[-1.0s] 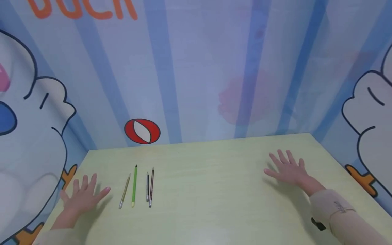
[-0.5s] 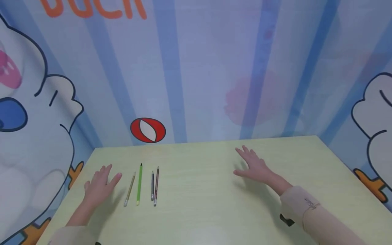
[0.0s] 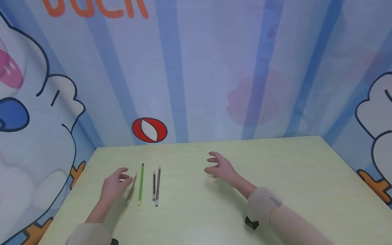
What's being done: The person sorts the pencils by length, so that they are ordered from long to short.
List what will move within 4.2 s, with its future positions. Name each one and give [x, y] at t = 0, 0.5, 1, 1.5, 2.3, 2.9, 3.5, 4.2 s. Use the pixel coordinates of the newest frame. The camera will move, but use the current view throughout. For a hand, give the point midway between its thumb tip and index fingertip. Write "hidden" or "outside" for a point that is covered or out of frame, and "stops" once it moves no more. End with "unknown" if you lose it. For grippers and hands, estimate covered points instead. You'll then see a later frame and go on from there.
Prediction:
left hand: [135, 170] [141, 175] [144, 177] [145, 178] [146, 180] stops
right hand: [205, 157] [182, 168] [168, 174] [159, 180] [159, 184] [163, 184] [163, 183] [162, 186]

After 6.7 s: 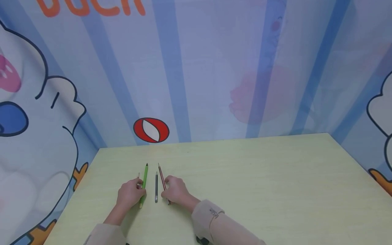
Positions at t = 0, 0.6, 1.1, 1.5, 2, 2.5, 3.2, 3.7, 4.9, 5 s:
green pencil: [144, 185] [150, 178] [166, 174] [179, 175] [199, 184] [210, 190] [216, 194] [219, 187] [218, 176] [218, 178]
dark red striped pencil: [164, 184] [167, 180] [178, 175] [193, 173] [210, 181] [217, 191] [223, 197] [229, 195] [238, 192] [238, 191]
left hand: [147, 182] [152, 176] [169, 172] [182, 173] [200, 181] [212, 188] [217, 192] [220, 185] [218, 174] [218, 174]
right hand: [166, 183] [168, 182] [180, 179] [193, 178] [209, 187] [217, 197] [222, 200] [228, 199] [236, 195] [236, 195]

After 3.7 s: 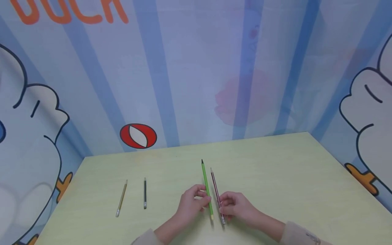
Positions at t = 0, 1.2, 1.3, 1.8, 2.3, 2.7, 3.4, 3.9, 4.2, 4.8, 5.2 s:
green pencil: [207, 189] [207, 178] stops
dark red striped pencil: [217, 196] [226, 192] [226, 192] [227, 191] [223, 179] [219, 173] [216, 175] [215, 177] stops
left hand: [208, 187] [206, 176] stops
right hand: [216, 200] [224, 195] [224, 195] [224, 194] [221, 181] [217, 174] [214, 175] [213, 177] stops

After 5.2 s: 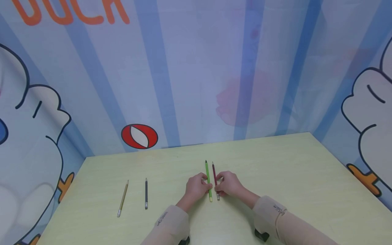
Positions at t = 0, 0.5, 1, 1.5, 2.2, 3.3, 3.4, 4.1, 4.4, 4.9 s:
left hand: [209, 177] [209, 177] [208, 177] [208, 177] [204, 176] [148, 179] [143, 180] [126, 187] [126, 190] [127, 192]
right hand: [213, 179] [213, 179] [213, 179] [213, 179] [212, 172] [171, 182] [169, 183] [148, 185] [147, 187] [147, 190]

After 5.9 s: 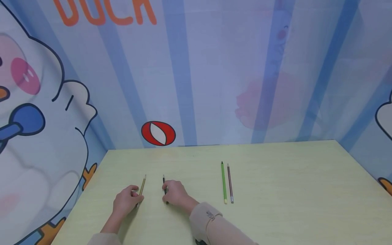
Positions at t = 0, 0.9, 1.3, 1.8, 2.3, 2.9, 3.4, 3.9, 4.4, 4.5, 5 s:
gold pencil: [141, 191] [141, 191] [141, 191] [141, 191] [141, 191] [141, 191] [142, 191] [156, 184] [180, 179] [184, 178] [201, 181]
short black pencil: [165, 189] [165, 189] [165, 189] [165, 189] [164, 189] [165, 188] [167, 188] [176, 180] [195, 177] [197, 177] [209, 180]
right hand: [166, 189] [166, 188] [167, 188] [166, 188] [166, 188] [165, 188] [168, 186] [177, 179] [195, 176] [198, 177] [209, 179]

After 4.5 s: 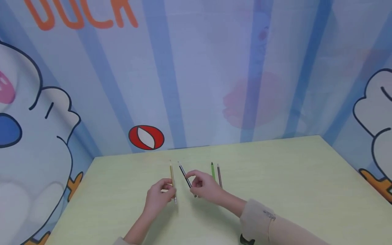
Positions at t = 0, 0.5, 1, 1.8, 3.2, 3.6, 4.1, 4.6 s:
gold pencil: [173, 182] [190, 183] [201, 187] [211, 192] [222, 182] [227, 180] [230, 181] [230, 181]
short black pencil: [187, 179] [198, 181] [209, 185] [217, 193] [237, 189] [242, 186] [245, 184] [247, 184]
left hand: [176, 180] [192, 182] [203, 185] [213, 191] [222, 178] [226, 179] [228, 177] [230, 178]
right hand: [188, 179] [199, 181] [209, 186] [216, 193] [236, 189] [239, 186] [242, 184] [244, 184]

